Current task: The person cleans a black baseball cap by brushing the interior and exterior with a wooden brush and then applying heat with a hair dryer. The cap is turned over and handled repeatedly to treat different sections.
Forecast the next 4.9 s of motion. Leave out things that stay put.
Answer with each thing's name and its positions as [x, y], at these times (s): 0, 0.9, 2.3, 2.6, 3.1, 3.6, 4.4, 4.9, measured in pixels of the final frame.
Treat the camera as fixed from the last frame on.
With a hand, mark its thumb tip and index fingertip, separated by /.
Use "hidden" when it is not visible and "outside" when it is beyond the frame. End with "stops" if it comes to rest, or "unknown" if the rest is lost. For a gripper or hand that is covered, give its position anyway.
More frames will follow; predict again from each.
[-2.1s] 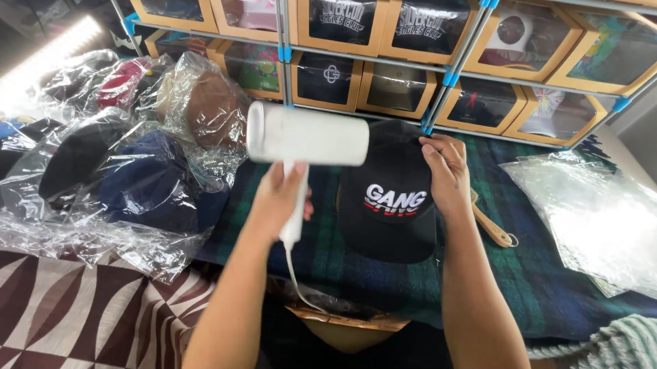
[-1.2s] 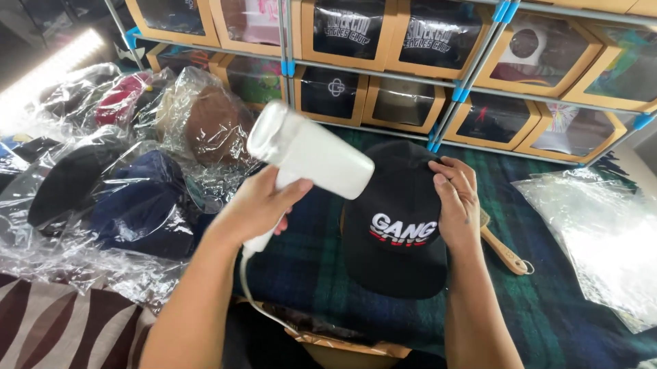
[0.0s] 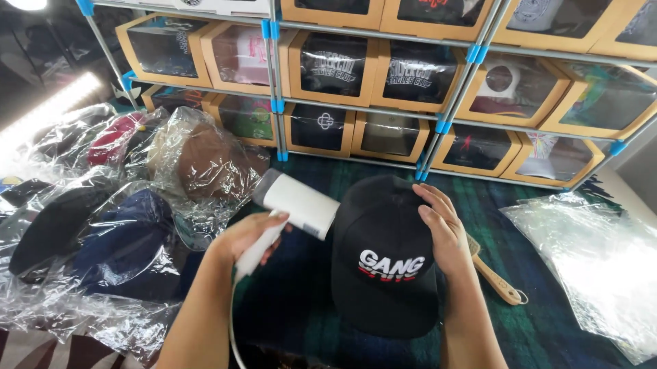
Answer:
white handheld hair dryer: [292, 207] [305, 179] [516, 185] [485, 155] [413, 133] [391, 130] [502, 197] [510, 313]
black GANG baseball cap: [388, 254] [389, 252] [383, 236] [398, 247] [392, 242] [393, 241] [395, 247] [389, 249]
left hand: [285, 216]/[285, 230] [301, 201]/[283, 215] [475, 275]/[475, 218] [382, 244]/[375, 206] [374, 246]/[365, 209] [374, 247]/[365, 211] [374, 250]/[365, 212] [368, 253]/[353, 215]
right hand: [420, 209]/[414, 188] [423, 209]/[416, 189] [486, 233]/[515, 203] [501, 186]/[494, 163] [439, 137]/[445, 120] [415, 128]/[414, 122] [517, 234]/[517, 243] [526, 357]/outside

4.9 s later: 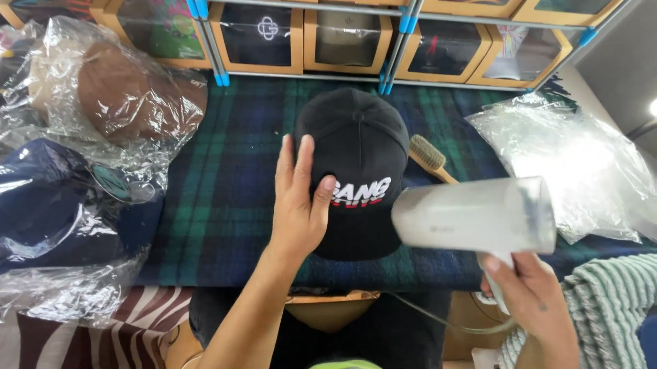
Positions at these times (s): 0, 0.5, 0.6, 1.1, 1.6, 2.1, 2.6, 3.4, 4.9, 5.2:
white handheld hair dryer: [476, 219] [358, 223] [298, 213] [451, 214] [315, 226] [441, 206] [419, 257] [409, 257] [476, 221] [439, 142]
black GANG baseball cap: [351, 174] [352, 158] [358, 171] [354, 177] [356, 166] [353, 176] [352, 174] [350, 172] [352, 172] [354, 175]
left hand: [329, 182]/[308, 141] [282, 265]/[344, 234] [279, 266]/[347, 233] [278, 266]/[333, 230] [275, 269]/[345, 234] [274, 263]/[328, 227] [325, 247]/[328, 223] [327, 251]/[331, 227] [327, 251]/[331, 232] [327, 250]/[331, 227]
right hand: [490, 257]/[486, 268] [385, 273]/[398, 248] [338, 258]/[343, 224] [479, 259]/[465, 224] [356, 266]/[358, 237] [466, 249]/[456, 222] [459, 277]/[458, 252] [451, 268]/[446, 249] [478, 262]/[490, 245] [454, 194]/[456, 179]

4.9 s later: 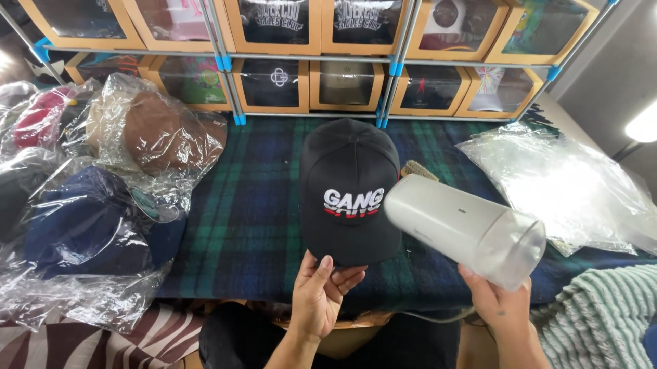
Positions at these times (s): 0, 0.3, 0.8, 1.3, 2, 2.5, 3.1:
white handheld hair dryer: [464, 232] [417, 157] [414, 110] [459, 211] [240, 241] [246, 184] [216, 171]
left hand: [328, 258]/[332, 242] [329, 258]/[332, 238] [329, 258]/[332, 240] [328, 257]/[332, 241] [278, 270]/[270, 235] [234, 214]/[227, 208] [233, 188]/[207, 192]
right hand: [469, 269]/[478, 254] [430, 197]/[436, 189] [431, 145]/[432, 111] [465, 245]/[460, 248] [281, 307]/[269, 281] [379, 264]/[371, 254] [404, 184]/[396, 176]

